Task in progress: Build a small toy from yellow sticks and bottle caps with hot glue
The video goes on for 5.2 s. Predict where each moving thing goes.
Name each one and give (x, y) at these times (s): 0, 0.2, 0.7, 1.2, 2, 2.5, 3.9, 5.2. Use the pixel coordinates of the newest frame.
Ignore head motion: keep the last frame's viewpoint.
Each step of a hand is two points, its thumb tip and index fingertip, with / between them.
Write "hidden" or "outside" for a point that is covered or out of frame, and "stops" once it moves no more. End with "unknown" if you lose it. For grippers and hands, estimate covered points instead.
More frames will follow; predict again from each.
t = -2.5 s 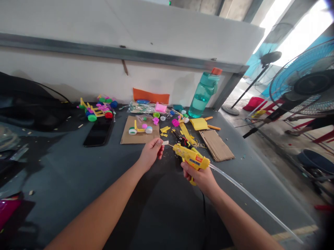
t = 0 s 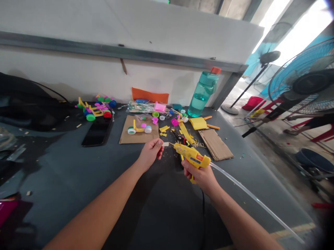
yellow hot glue gun: (194, 158) (194, 157) (194, 158) (193, 158) (205, 152) (238, 138) (217, 144) (217, 144)
short craft stick piece: (166, 144) (165, 144) (166, 144) (165, 142) (164, 141) (153, 129) (160, 129) (164, 129)
toy scooter of yellow sticks and bottle caps: (139, 129) (139, 129) (139, 129) (139, 129) (139, 129) (139, 129) (139, 129) (148, 132)
left hand: (164, 140)/(163, 148) (163, 140)/(162, 148) (164, 140)/(163, 148) (163, 139)/(162, 148) (161, 140)/(161, 147) (151, 129)/(153, 135) (158, 135)/(162, 143) (149, 132)/(151, 129)
right hand: (182, 161)/(185, 172) (182, 162)/(186, 173) (181, 161)/(185, 172) (181, 162)/(185, 173) (196, 158)/(190, 160) (228, 147)/(236, 142) (160, 132)/(160, 133) (166, 133)/(166, 132)

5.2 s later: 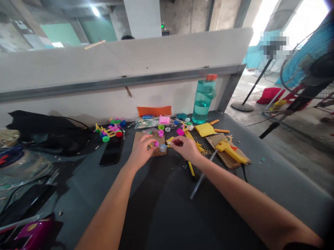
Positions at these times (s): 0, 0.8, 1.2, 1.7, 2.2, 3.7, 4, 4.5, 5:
left hand: (156, 146)/(157, 143) (160, 148)/(163, 145) (162, 152)/(163, 148) stops
right hand: (172, 145)/(172, 144) (170, 151)/(171, 150) (171, 152)/(170, 150) (170, 152)/(170, 151) (170, 152)/(170, 150) (168, 150)/(169, 151) (168, 150)/(168, 151) (169, 150)/(169, 150) (171, 151)/(168, 148)

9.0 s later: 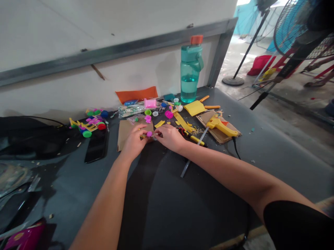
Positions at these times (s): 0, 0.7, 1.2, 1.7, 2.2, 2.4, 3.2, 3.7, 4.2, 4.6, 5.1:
right hand: (156, 136)/(155, 134) (156, 135)/(155, 135) (156, 135)/(155, 135) (156, 136)/(155, 134) (157, 138)/(156, 132) (157, 136)/(157, 134) (157, 135)/(157, 136) (157, 135)/(157, 136) (157, 135)/(157, 136) (155, 134)/(155, 133) (155, 133)/(153, 125)

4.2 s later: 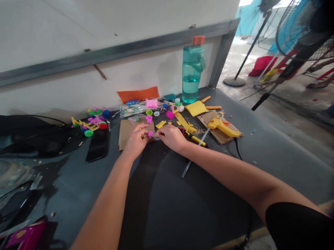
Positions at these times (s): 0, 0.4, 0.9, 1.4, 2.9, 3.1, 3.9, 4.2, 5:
toy scooter of yellow sticks and bottle caps: (149, 135) (149, 134) (147, 134) (145, 133) (146, 127) (149, 124) (142, 129) (142, 129) (144, 126)
left hand: (149, 135)/(151, 135) (149, 134)/(151, 134) (150, 133)/(150, 132) (149, 132)/(149, 131) (120, 122)/(123, 125) (141, 129)/(146, 138) (149, 134)/(151, 133) (147, 134)/(150, 131) (144, 132)/(148, 128)
right hand: (158, 135)/(158, 136) (157, 134)/(157, 133) (157, 133)/(155, 125) (157, 134)/(155, 128) (158, 129)/(159, 126) (160, 126)/(161, 124) (153, 136)/(157, 132) (153, 139)/(155, 134) (156, 136)/(155, 131)

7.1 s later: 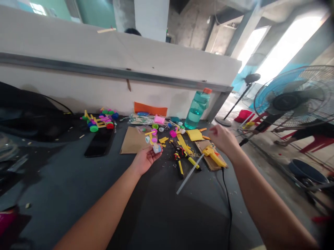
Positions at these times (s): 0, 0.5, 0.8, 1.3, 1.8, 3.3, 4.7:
yellow hot glue gun: (213, 155) (211, 153) (215, 145) (192, 154) (193, 159) (215, 159) (215, 159)
toy scooter of yellow sticks and bottle caps: (153, 142) (153, 143) (154, 143) (155, 144) (155, 144) (152, 152) (150, 158)
left hand: (154, 147)/(158, 144) (154, 147)/(159, 146) (155, 147)/(160, 146) (155, 147)/(159, 147) (157, 146)/(158, 147) (157, 153)/(156, 154) (155, 161)/(157, 161)
right hand: (210, 134)/(211, 132) (210, 157)/(216, 154) (214, 153)/(217, 148) (188, 162)/(185, 160) (192, 166)/(185, 164) (162, 162)/(166, 149) (160, 159)/(160, 159)

